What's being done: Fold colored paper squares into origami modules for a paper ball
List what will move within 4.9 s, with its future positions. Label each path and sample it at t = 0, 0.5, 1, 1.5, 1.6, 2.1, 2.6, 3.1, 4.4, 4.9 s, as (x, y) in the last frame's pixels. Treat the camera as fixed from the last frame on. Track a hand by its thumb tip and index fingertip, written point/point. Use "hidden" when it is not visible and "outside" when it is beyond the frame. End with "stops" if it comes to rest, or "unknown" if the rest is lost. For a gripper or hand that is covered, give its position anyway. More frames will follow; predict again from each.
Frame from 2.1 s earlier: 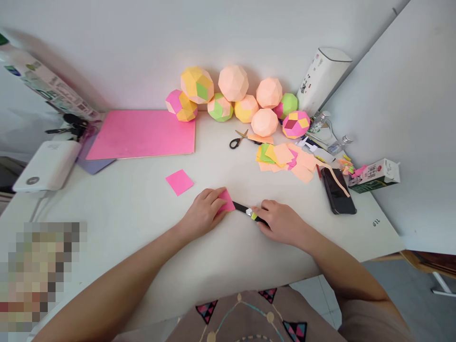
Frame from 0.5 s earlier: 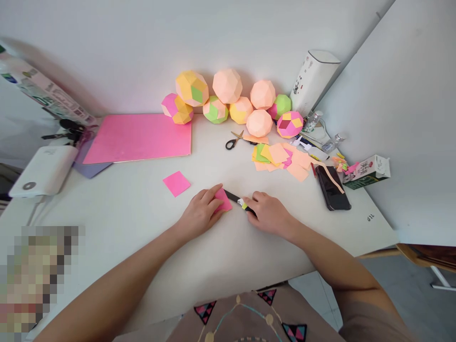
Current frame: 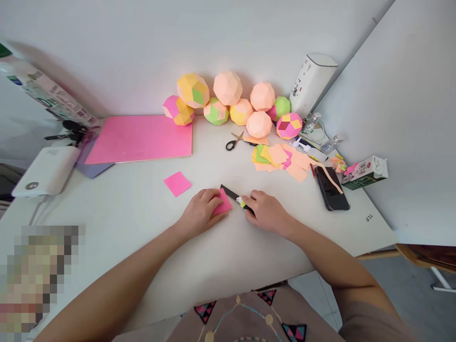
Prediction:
black utility knife: (240, 200) (247, 212) (245, 210) (243, 210) (243, 210) (255, 213) (255, 211) (254, 210) (254, 211) (259, 210)
pink paper square: hidden (222, 200) (213, 192) (185, 177) stops
left hand: (226, 210)/(223, 206) (221, 206)/(224, 204) (209, 197)/(213, 197) (202, 192)/(208, 188) (215, 204)/(224, 198) (224, 211)/(226, 200) (224, 212)/(225, 198) (222, 208)/(225, 199) (214, 201)/(218, 202) (211, 201)/(218, 204)
right hand: (249, 209)/(242, 199) (256, 216)/(245, 208) (257, 216)/(246, 207) (257, 217)/(245, 208) (257, 218)/(245, 209) (272, 215)/(255, 213) (270, 214)/(252, 211) (270, 213)/(252, 209) (271, 215)/(254, 210) (276, 213)/(258, 209)

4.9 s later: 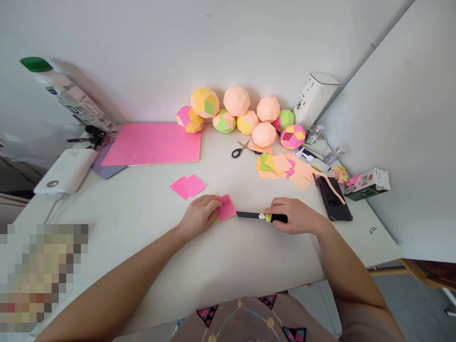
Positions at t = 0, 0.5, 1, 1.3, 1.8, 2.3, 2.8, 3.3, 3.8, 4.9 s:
pink paper square: (227, 207) (225, 208) (225, 207) (226, 208) (226, 207) (226, 202) (197, 183) stops
left hand: (215, 206)/(221, 209) (229, 219)/(226, 207) (228, 217)/(225, 206) (229, 218)/(226, 206) (229, 218)/(227, 206) (221, 210)/(226, 210) (193, 194)/(202, 189) (225, 218)/(232, 214) (228, 219)/(233, 211) (224, 213)/(225, 216)
right hand: (278, 220)/(261, 216) (276, 222)/(258, 217) (276, 223)/(258, 218) (277, 223)/(260, 219) (278, 222)/(259, 218) (268, 221)/(253, 216) (268, 222)/(253, 216) (272, 223)/(254, 220) stops

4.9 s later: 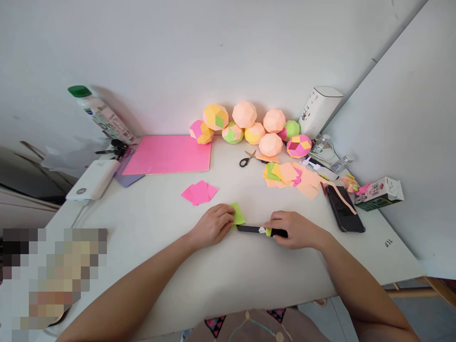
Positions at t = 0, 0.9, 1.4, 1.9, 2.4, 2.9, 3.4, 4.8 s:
black utility knife: (261, 230) (261, 230) (261, 229) (259, 228) (260, 226) (257, 221) (254, 218) (256, 222)
green paper square: (237, 214) (238, 215) (238, 215) (237, 215) (237, 216) (237, 216) (236, 216) (230, 208)
left hand: (232, 222)/(233, 225) (233, 223)/(240, 221) (233, 224)/(237, 224) (232, 223)/(237, 224) (233, 224)/(236, 225) (232, 224)/(236, 225) (233, 223)/(237, 225) (222, 211)/(225, 211)
right hand: (278, 235)/(261, 229) (275, 237)/(262, 229) (274, 238)/(262, 227) (271, 236)/(261, 226) (269, 233)/(260, 223) (265, 228)/(257, 217) (262, 226)/(255, 215) (269, 228)/(258, 220)

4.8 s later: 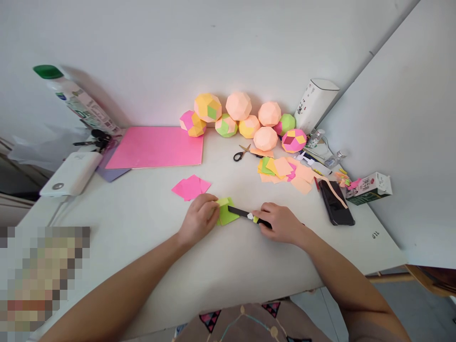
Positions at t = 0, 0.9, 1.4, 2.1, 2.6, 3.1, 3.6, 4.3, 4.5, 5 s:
black utility knife: (250, 217) (260, 225) (259, 223) (259, 224) (259, 225) (257, 224) (256, 224) (256, 222) (253, 221) (254, 217)
green paper square: (223, 203) (200, 190) stops
left hand: (215, 206)/(218, 206) (229, 224)/(235, 211) (228, 222)/(234, 212) (228, 223)/(234, 213) (225, 219)/(229, 219) (225, 216)/(224, 222) (227, 218)/(232, 215) (227, 218)/(230, 217) stops
right hand: (262, 223)/(252, 215) (276, 227)/(260, 223) (275, 226)/(259, 223) (275, 227)/(259, 223) (275, 228)/(259, 224) (273, 228)/(257, 223) (270, 230)/(256, 223) (267, 229)/(255, 220) (266, 228)/(256, 219) (264, 224)/(254, 215)

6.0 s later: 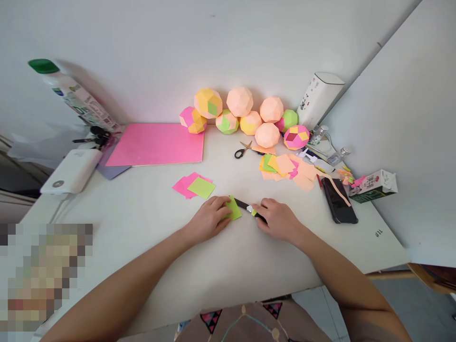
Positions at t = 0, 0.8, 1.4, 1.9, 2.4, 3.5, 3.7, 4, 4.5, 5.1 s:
black utility knife: (251, 210) (254, 210) (256, 215) (263, 216) (263, 221) (264, 222) (264, 222) (264, 222) (259, 220) (260, 220)
green paper square: (233, 209) (231, 210) (206, 187) (201, 186) stops
green paper square: hidden hidden (228, 210) (230, 211) (231, 209) (231, 210) (231, 210) (231, 210) (231, 207) (223, 201)
left hand: (230, 216)/(232, 217) (234, 223)/(233, 212) (205, 194)/(208, 194) (233, 222)/(238, 208) (232, 222)/(235, 210) (222, 207)/(222, 213) (223, 207)/(221, 212) (222, 207)/(222, 212) (225, 211)/(226, 214) (217, 206)/(220, 208)
right hand: (260, 218)/(253, 207) (265, 218)/(255, 208) (270, 221)/(257, 214) (280, 221)/(262, 216) (280, 225)/(262, 221) (279, 225)/(263, 221) (281, 225)/(263, 221) (281, 225)/(263, 221) (275, 224)/(260, 219) (276, 224)/(260, 219)

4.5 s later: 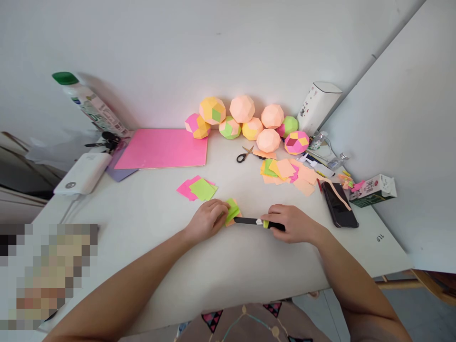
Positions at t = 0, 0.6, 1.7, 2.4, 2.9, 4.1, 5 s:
green paper square: (232, 209) (224, 203) (207, 185) stops
left hand: (226, 214)/(227, 216) (218, 208)/(222, 210) (227, 217)/(236, 215) (229, 220)/(236, 216) (229, 217)/(229, 222) stops
right hand: (275, 226)/(260, 221) (276, 226)/(260, 222) (276, 227)/(260, 223) (276, 227)/(260, 224) (275, 228)/(259, 223) (271, 231)/(259, 223) (264, 224)/(256, 214)

